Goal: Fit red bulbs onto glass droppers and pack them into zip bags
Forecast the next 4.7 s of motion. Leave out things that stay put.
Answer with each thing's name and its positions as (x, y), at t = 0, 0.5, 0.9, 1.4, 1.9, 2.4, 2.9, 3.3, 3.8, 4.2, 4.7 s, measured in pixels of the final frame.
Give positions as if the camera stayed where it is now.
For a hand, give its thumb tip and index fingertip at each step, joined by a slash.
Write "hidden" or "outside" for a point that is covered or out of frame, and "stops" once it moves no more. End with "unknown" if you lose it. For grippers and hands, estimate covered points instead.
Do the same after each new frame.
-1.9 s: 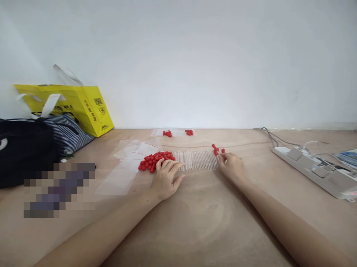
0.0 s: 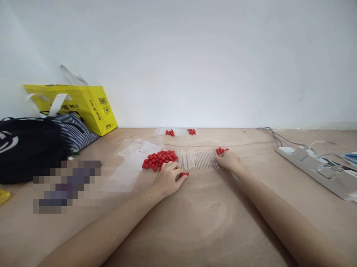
red rubber bulb: (185, 174) (183, 170) (184, 169) (183, 170) (184, 176) (187, 177) (186, 177) (187, 177) (187, 174) (189, 169) (219, 151)
glass dropper tube: (218, 160) (197, 171) (195, 171) (193, 172) (194, 176) (194, 177) (195, 177) (195, 177) (196, 174) (198, 169) (222, 158)
left hand: (186, 176)/(185, 175) (182, 172)/(186, 169) (183, 171)/(187, 170) (185, 172)/(186, 173) (186, 175)/(187, 178) (189, 177)/(189, 179) (190, 177)/(189, 179) (189, 178)/(190, 180) (190, 175)/(188, 177) (189, 175)/(189, 165) (174, 165)/(172, 161)
right hand: (217, 157)/(219, 160) (206, 173)/(206, 176) (206, 173)/(203, 175) (202, 176)/(196, 173) (206, 176)/(197, 176) (203, 178)/(196, 180) (200, 177)/(197, 180) (199, 178)/(196, 181) (200, 175)/(196, 176) (204, 169)/(202, 171) (222, 156)/(222, 158)

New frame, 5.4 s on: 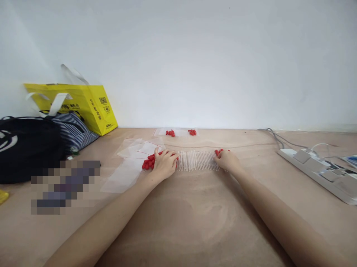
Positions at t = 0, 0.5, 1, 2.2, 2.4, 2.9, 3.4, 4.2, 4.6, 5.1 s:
red rubber bulb: hidden (175, 158) (186, 181) (186, 177) (186, 177) (186, 177) (187, 178) (189, 179) (187, 177) (188, 181)
glass dropper tube: hidden (216, 161) (205, 165) (194, 178) (194, 178) (194, 178) (194, 179) (195, 180) (198, 176) (198, 181)
left hand: (175, 159)/(180, 159) (177, 158)/(176, 160) (181, 180)/(185, 179) (187, 177)/(189, 178) (188, 177)/(189, 179) (188, 178)/(189, 180) (189, 179)/(190, 181) (190, 178)/(190, 183) (190, 180)/(190, 177) (191, 182)/(191, 184)
right hand: (216, 158)/(218, 162) (215, 157)/(218, 160) (209, 167)/(208, 169) (200, 180)/(196, 181) (200, 180)/(196, 181) (200, 180)/(197, 182) (199, 180)/(196, 183) (198, 180)/(194, 184) (202, 178)/(199, 179) (203, 182)/(200, 185)

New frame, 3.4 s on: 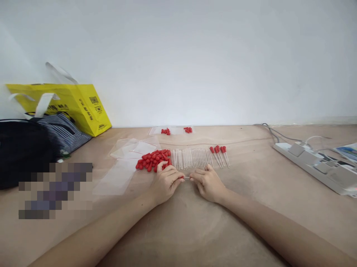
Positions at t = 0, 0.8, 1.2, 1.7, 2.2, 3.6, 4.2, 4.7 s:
red rubber bulb: (182, 177) (183, 178) (181, 176) (182, 180) (183, 180) (212, 150) hidden hidden
glass dropper tube: (189, 177) (190, 179) (192, 175) (193, 180) (193, 179) (215, 157) hidden hidden
red rubber bulb: hidden hidden hidden hidden hidden hidden (169, 165) (182, 178)
glass dropper tube: hidden hidden hidden hidden hidden hidden (211, 159) (208, 148)
left hand: (183, 178)/(185, 180) (184, 177)/(185, 182) (185, 178)/(185, 175) (186, 181)/(186, 183) (186, 181)/(185, 184) (165, 162)/(163, 163) (170, 167)/(168, 168) (182, 181)/(184, 176)
right hand: (194, 179)/(191, 182) (193, 179)/(189, 182) (197, 176)/(194, 178) (198, 180)/(195, 183) (197, 180)/(193, 181) (214, 159)/(214, 161) (211, 157)/(211, 156) (210, 156)/(210, 159)

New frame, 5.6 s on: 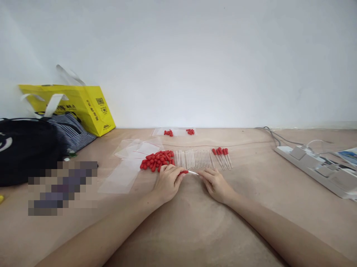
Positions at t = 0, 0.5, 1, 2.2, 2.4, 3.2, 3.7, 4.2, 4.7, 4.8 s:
red rubber bulb: (184, 172) (183, 175) (186, 181) (183, 177) (184, 177) (211, 147) (212, 152) hidden hidden hidden
glass dropper tube: (194, 173) (191, 176) (193, 181) (193, 177) (193, 177) (216, 156) (216, 158) hidden hidden hidden
red rubber bulb: hidden hidden hidden hidden hidden hidden hidden (171, 165) (177, 164) (184, 175)
glass dropper tube: hidden hidden hidden hidden hidden hidden hidden (210, 161) (211, 152) (210, 158)
left hand: (184, 174)/(187, 174) (186, 175)/(188, 176) (188, 181)/(190, 183) (188, 178)/(187, 181) (189, 178)/(188, 181) (176, 170)/(174, 162) (171, 169)/(170, 165) (173, 166)/(172, 165) (175, 168)/(176, 168) (179, 177)/(181, 176)
right hand: (203, 177)/(195, 175) (201, 181)/(194, 181) (204, 180)/(195, 181) (198, 178)/(193, 181) (198, 178)/(194, 181) (217, 159)/(213, 158) (216, 159)/(216, 157) (212, 160)/(213, 157) (213, 156)/(212, 159) (212, 162)/(209, 164)

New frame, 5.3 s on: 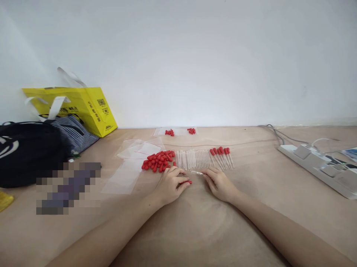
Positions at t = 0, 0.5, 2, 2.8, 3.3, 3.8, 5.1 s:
red rubber bulb: (187, 182) (184, 175) (184, 182) (179, 177) (215, 149) (214, 149) hidden
glass dropper tube: (198, 173) (195, 175) (194, 182) (191, 177) (220, 156) (219, 157) hidden
left hand: (189, 184)/(191, 183) (187, 176)/(188, 176) (188, 182)/(189, 184) (185, 177)/(182, 180) (177, 170)/(175, 167) (174, 166)/(174, 166) (183, 175)/(185, 174)
right hand: (206, 177)/(198, 175) (202, 179)/(197, 178) (202, 182)/(197, 184) (199, 179)/(196, 179) (222, 158)/(217, 156) (220, 159)/(218, 157) (212, 173)/(200, 168)

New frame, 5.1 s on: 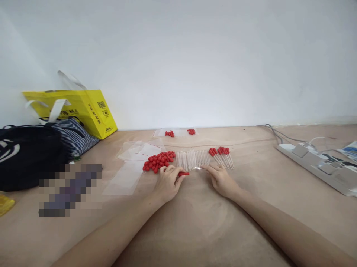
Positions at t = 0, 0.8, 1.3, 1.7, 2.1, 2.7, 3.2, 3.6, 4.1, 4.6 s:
red rubber bulb: (184, 174) (182, 173) (183, 176) (186, 179) (186, 181) (184, 178) (183, 175) (214, 146) (220, 151) hidden
glass dropper tube: (200, 169) (192, 174) (192, 176) (194, 179) (194, 181) (195, 178) (195, 174) (221, 155) (224, 158) hidden
left hand: (184, 176)/(185, 174) (185, 173)/(186, 174) (186, 176)/(187, 178) (189, 179)/(189, 182) (190, 181)/(190, 184) (191, 181)/(190, 176) (187, 175)/(188, 176) (173, 167)/(173, 162) (173, 172)/(166, 171) (173, 170)/(170, 170)
right hand: (213, 173)/(201, 168) (200, 178)/(193, 178) (203, 179)/(196, 180) (204, 180)/(196, 182) (201, 180)/(195, 183) (198, 178)/(194, 179) (201, 176)/(198, 177) (223, 156)/(221, 158) (222, 157)/(222, 158) (209, 155)/(212, 159)

